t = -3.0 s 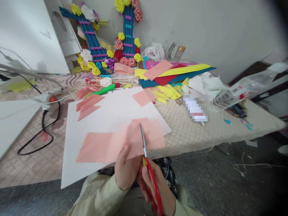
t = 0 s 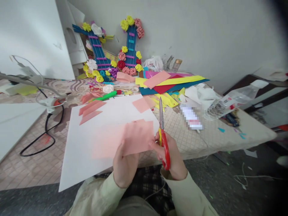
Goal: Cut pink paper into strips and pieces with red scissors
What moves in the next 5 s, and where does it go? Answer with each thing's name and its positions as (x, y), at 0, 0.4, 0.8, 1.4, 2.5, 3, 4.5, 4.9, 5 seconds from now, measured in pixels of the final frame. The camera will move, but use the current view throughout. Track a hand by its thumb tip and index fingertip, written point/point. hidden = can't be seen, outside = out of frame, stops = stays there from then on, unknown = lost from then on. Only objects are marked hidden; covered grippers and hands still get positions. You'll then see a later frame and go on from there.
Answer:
red and yellow scissors: (162, 133) (173, 126) (189, 139) (155, 170) (140, 168) (139, 168) hidden hidden hidden
long pink paper strip: (124, 139) (127, 130) (125, 129) (127, 130) stops
left hand: (125, 138)/(130, 127) (117, 130)/(124, 118) (118, 128)/(124, 118) (120, 129)/(127, 119) (118, 131)/(124, 122) (119, 131)/(124, 121) (118, 132)/(125, 123) stops
right hand: (148, 142)/(157, 140) (159, 130)/(164, 133) (175, 138)/(175, 143) (150, 180)/(147, 186) (131, 183)/(135, 181) (130, 180)/(134, 180) unknown

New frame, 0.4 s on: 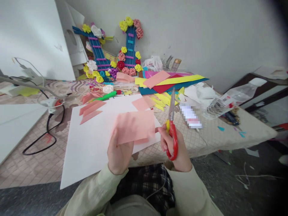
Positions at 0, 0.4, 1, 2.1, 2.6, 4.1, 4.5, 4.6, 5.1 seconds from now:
red and yellow scissors: (171, 124) (187, 137) (154, 168) (139, 166) (138, 166) hidden hidden hidden hidden
left hand: (116, 128)/(123, 117) (117, 127)/(123, 117) (119, 127)/(127, 118) (118, 130)/(124, 121) (118, 130)/(123, 120) (118, 131)/(124, 122) (118, 131)/(124, 122) (118, 131)/(123, 123) (120, 131)/(124, 124)
right hand: (158, 129)/(163, 132) (173, 137)/(174, 142) (149, 178)/(146, 183) (130, 181)/(134, 178) (130, 178)/(134, 178) unknown

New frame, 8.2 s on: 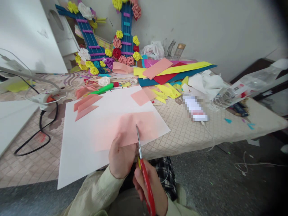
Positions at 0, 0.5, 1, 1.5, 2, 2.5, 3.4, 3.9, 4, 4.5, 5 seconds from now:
red and yellow scissors: (142, 160) (143, 160) (143, 160) (144, 158) (144, 156) (144, 156) (144, 156) (144, 155) (144, 156) (145, 154) (146, 153)
long pink paper strip: (125, 131) (126, 132) (127, 134) (127, 136) (127, 136) (126, 136) (126, 137) (120, 136) stops
right hand: (134, 166)/(136, 176) (136, 166)/(137, 174) (136, 166)/(136, 174) (138, 165)/(139, 173) (138, 164)/(138, 171) (137, 163)/(138, 173) (136, 162)/(137, 172) (138, 161)/(138, 172) (139, 161)/(139, 173) (142, 161)/(139, 170) (141, 159)/(140, 169)

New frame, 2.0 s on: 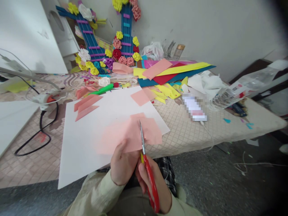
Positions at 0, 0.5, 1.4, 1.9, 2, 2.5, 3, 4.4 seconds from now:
red and yellow scissors: (144, 156) (144, 156) (144, 156) (144, 155) (144, 155) (146, 153) (146, 152) (144, 150)
long pink paper strip: (127, 136) (127, 136) (126, 137) (120, 136) stops
right hand: (138, 163)/(138, 170) (137, 163)/(139, 172) (137, 162)/(138, 172) (138, 161)/(139, 172) (139, 160)/(139, 172) (142, 161)/(139, 169) (141, 159)/(140, 169) (140, 154)/(139, 167)

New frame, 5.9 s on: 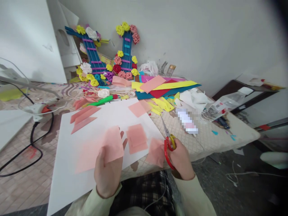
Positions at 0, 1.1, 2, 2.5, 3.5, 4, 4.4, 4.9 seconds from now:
red and yellow scissors: (169, 139) (144, 132) (152, 131) (161, 142) (164, 126) (146, 112) (151, 110) (144, 109)
long pink paper strip: (100, 152) (95, 148) (101, 150) (105, 150) (97, 140) (101, 140) stops
small pink paper square: (137, 138) (134, 139) (136, 126) stops
small pink paper square: (156, 152) (135, 134) (136, 122) (136, 122) (136, 122) (136, 122) (139, 122) (140, 121)
right hand: (165, 144)/(167, 144) (141, 137)/(143, 139) (151, 136)/(152, 135) (150, 147)/(153, 148) (157, 129)/(159, 133) (144, 115)/(147, 114) (146, 117)/(149, 114) (143, 115)/(144, 112)

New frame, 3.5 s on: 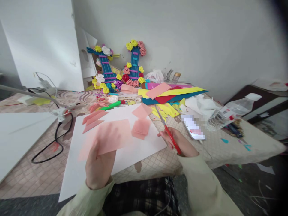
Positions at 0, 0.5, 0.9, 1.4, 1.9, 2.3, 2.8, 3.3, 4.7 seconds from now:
red and yellow scissors: (167, 130) (151, 116) (155, 115) (149, 114) (154, 107) (160, 109) (164, 112) (167, 110) (146, 164)
long pink paper strip: (107, 138) (109, 140) (110, 139) (110, 138) (115, 133) (127, 118) (131, 112) (134, 117) (134, 125)
left hand: (96, 140)/(103, 128) (104, 138)/(111, 130) (103, 139)/(111, 129) (104, 139)/(111, 129) (105, 131)/(114, 120) (111, 116)/(118, 103) (129, 112)/(135, 111) (133, 116)/(135, 110) (128, 125)/(135, 115)
right hand: (160, 132)/(162, 136) (149, 120)/(152, 119) (150, 121)/(153, 119) (148, 120)/(149, 117) (148, 110)/(150, 111) (156, 111)/(155, 118) (159, 112)/(160, 116) (162, 110)/(161, 113) (139, 170)/(140, 179)

